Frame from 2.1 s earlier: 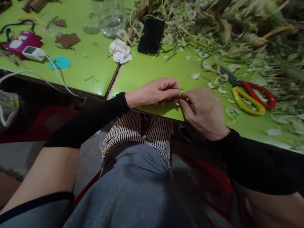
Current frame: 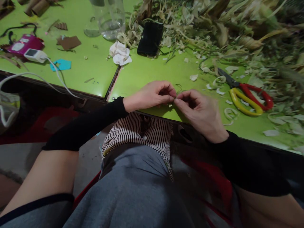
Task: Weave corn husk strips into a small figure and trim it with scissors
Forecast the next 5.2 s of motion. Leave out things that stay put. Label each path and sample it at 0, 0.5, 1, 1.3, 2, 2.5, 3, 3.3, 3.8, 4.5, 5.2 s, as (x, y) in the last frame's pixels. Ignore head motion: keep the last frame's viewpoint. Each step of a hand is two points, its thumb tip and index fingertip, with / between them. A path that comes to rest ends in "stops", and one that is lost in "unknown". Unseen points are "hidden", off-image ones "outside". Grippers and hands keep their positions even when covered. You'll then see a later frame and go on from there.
small woven green corn husk figure: (174, 101) (175, 100) (171, 99) (173, 95) (175, 91) (178, 88) (180, 87) (181, 90) (178, 94) stops
left hand: (175, 98)/(173, 99) (170, 100)/(170, 98) (168, 99)/(172, 96) (168, 99)/(174, 95) (175, 85)/(171, 83) (179, 90)/(179, 81) (181, 87)/(177, 84) (185, 89)/(177, 89) (176, 94)/(175, 92) (186, 98)/(178, 89) (189, 91)/(174, 88)
right hand: (172, 100)/(174, 101) (177, 104)/(175, 104) (170, 100)/(171, 103) (171, 98)/(173, 101) (175, 89)/(172, 91) (178, 79)/(181, 87) (180, 80)/(185, 84) (182, 82)/(185, 90) (178, 93)/(180, 95) (186, 92)/(187, 96) (183, 93)/(180, 95)

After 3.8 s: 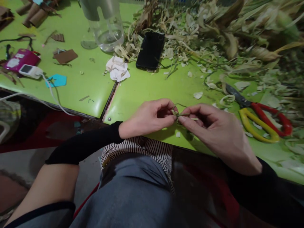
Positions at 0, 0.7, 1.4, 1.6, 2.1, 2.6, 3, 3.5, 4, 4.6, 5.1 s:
small woven green corn husk figure: (178, 118) (180, 120) (178, 117) (178, 119) (180, 122) (181, 116) (179, 122) (177, 136) (179, 136) (192, 108) (190, 104)
left hand: (175, 119)/(174, 115) (186, 129)/(177, 115) (189, 121)/(173, 111) (185, 124)/(174, 114) (183, 126)/(176, 119) (187, 118)/(179, 107) (194, 108)/(179, 116) (186, 126)/(178, 123) (193, 120)/(189, 113) (184, 95)/(188, 95) (190, 96)/(181, 106)
right hand: (177, 116)/(180, 118) (186, 117)/(187, 123) (183, 117)/(180, 118) (184, 117)/(181, 120) (187, 121)/(180, 121) (189, 112)/(190, 111) (183, 118)/(184, 122) (182, 128)/(182, 134) (188, 124)/(190, 129) (204, 105)/(206, 107) (198, 100)/(198, 102)

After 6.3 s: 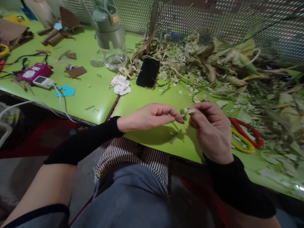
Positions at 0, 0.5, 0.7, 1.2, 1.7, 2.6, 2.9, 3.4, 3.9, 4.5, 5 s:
small woven green corn husk figure: (184, 115) (183, 127) (185, 128) (176, 119) (173, 122) (170, 127) (174, 129) (182, 129) (177, 136) (181, 132) (179, 133)
left hand: (180, 119)/(183, 123) (173, 124)/(178, 133) (174, 127)/(180, 136) (165, 90)/(175, 88) (169, 121)/(157, 134) (171, 131)/(165, 131) (180, 126)/(174, 126) (187, 131)/(177, 129) (178, 135)/(178, 125) (175, 127)/(188, 122) (177, 123)/(180, 124)
right hand: (190, 108)/(191, 109) (188, 124)/(189, 133) (188, 124)/(192, 134) (184, 117)/(180, 122) (175, 123)/(173, 126) (173, 133)/(171, 134) (178, 140)/(175, 140) (183, 135)/(182, 136) (179, 136)/(178, 138) (181, 124)/(183, 127) (176, 126)/(178, 128)

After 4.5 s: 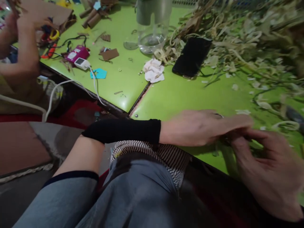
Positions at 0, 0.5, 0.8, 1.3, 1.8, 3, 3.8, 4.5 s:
small woven green corn husk figure: (227, 141) (224, 142) (227, 147) (220, 143) (221, 141) (213, 145) (223, 124) (245, 100)
left hand: (220, 132)/(242, 130) (226, 129)/(228, 130) (223, 133)/(228, 133) (222, 135)/(215, 138) (222, 133)/(219, 134) (204, 132)/(197, 131) (227, 109)/(221, 109) (236, 100)/(241, 92)
right hand: (229, 130)/(232, 135) (222, 132)/(222, 135) (220, 136)/(229, 136) (223, 137)/(221, 139) (218, 135)/(216, 141) (223, 137)/(223, 142) (240, 126)/(234, 130) (293, 78)/(273, 85)

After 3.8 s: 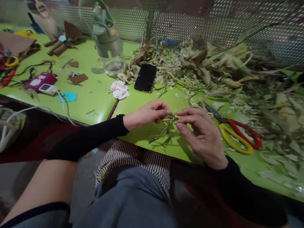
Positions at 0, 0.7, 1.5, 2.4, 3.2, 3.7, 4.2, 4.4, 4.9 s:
small woven green corn husk figure: (170, 122) (178, 104) (179, 98) (178, 106) (175, 106) (173, 104) (172, 99) (173, 98) (171, 95)
scissors with red and yellow handles: (231, 128) (231, 128) (231, 128) (231, 128) (231, 128) (231, 128) (226, 126) (226, 125) (210, 114)
left hand: (171, 111)/(167, 112) (175, 104)/(176, 99) (182, 95)/(176, 93) (183, 102)/(175, 101) (179, 97)/(174, 97) (175, 95)/(173, 96) (173, 93)/(171, 86) (175, 92)/(167, 86) (175, 89)/(169, 83)
right hand: (177, 122)/(175, 125) (190, 90)/(187, 93) (178, 95)/(179, 99) (180, 96)/(180, 100) (177, 97)/(178, 102) (176, 97)/(177, 103) (226, 122)/(230, 125) (227, 127)/(234, 126) (210, 115)/(217, 111)

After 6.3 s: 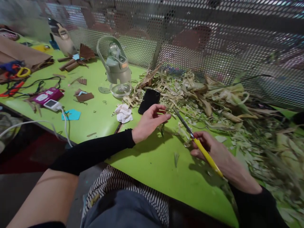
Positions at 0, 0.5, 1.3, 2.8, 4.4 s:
small woven green corn husk figure: (165, 120) (168, 122) (162, 130) (154, 176) (162, 174)
scissors with red and yellow handles: (200, 139) (197, 142) (195, 153) hidden outside
left hand: (172, 115)/(165, 110) (174, 122)/(170, 117) (170, 129)/(166, 124) (157, 189)/(169, 164) (170, 173)/(170, 171)

